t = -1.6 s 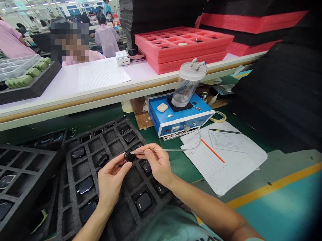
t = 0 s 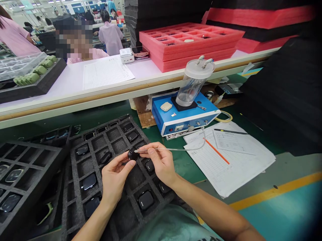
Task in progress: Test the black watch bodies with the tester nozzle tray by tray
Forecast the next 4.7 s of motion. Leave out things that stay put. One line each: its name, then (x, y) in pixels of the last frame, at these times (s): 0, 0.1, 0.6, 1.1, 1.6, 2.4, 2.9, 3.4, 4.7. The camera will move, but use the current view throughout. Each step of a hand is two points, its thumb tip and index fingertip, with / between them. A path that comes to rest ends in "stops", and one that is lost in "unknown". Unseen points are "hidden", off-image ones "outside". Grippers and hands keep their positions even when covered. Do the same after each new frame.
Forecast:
black watch body: (133, 154) (133, 154) (133, 153) (133, 153) (133, 153) (137, 180) stops
black watch body: (106, 157) (106, 157) (106, 157) (106, 157) (106, 157) (103, 160) (101, 161) (115, 168) (115, 155)
tester nozzle with clear tube: (170, 149) (170, 149) (170, 149) (170, 149) (170, 149) (165, 159) (165, 159) (165, 159) (167, 148)
left hand: (135, 161)/(129, 152) (136, 161)/(130, 153) (135, 161)/(129, 152) (136, 161)/(129, 152) (136, 161)/(129, 152) (111, 163)/(113, 158) (108, 161)/(106, 156) (121, 168)/(121, 161) (117, 156)/(115, 147)
right hand: (150, 149)/(143, 150) (150, 149)/(144, 150) (149, 148)/(143, 149) (149, 148)/(143, 149) (150, 148)/(143, 149) (130, 172)/(128, 173) (123, 179)/(122, 181) (126, 169)/(124, 160) (175, 147)/(173, 149)

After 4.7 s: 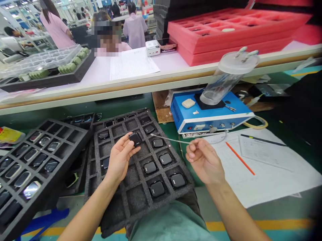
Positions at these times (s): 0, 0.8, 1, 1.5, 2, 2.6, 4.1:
black watch body: (135, 139) (145, 140) (145, 141) (146, 141) (147, 140) stops
left hand: (136, 141)/(133, 134) (147, 147)/(145, 139) stops
right hand: (195, 141)/(191, 144) (155, 143)/(151, 141) stops

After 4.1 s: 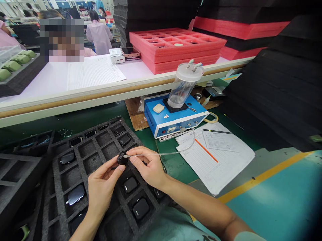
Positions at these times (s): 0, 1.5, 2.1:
black watch body: (123, 158) (122, 173) (111, 164)
tester nozzle with clear tube: (160, 154) (146, 156) (146, 156)
left hand: (125, 166)/(119, 156) (125, 179)/(125, 166) (114, 167)/(109, 158)
right hand: (131, 158)/(127, 157) (130, 174)/(130, 174) (158, 139)/(156, 143)

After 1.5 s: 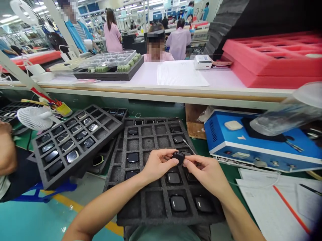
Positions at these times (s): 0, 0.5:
black watch body: (178, 158) (172, 146)
left hand: (183, 163)/(182, 154) (177, 149)/(170, 141)
right hand: (186, 162)/(182, 163) (229, 150)/(222, 152)

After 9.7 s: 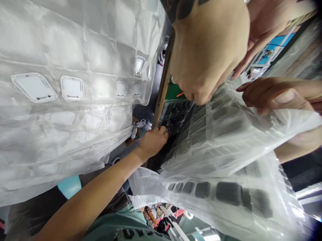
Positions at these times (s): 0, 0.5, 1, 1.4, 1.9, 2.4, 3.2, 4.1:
stack of clear plastic trays with white liner sheets: hidden hidden (242, 159) (280, 158) (266, 176) (279, 189) (269, 176) (295, 181)
left hand: (162, 135)/(163, 138) (161, 116)/(163, 117) (176, 126)/(183, 122) (166, 120)/(168, 119) (217, 139)/(186, 136) (200, 130)/(180, 130) (178, 81)/(190, 63) (170, 63)/(167, 51)

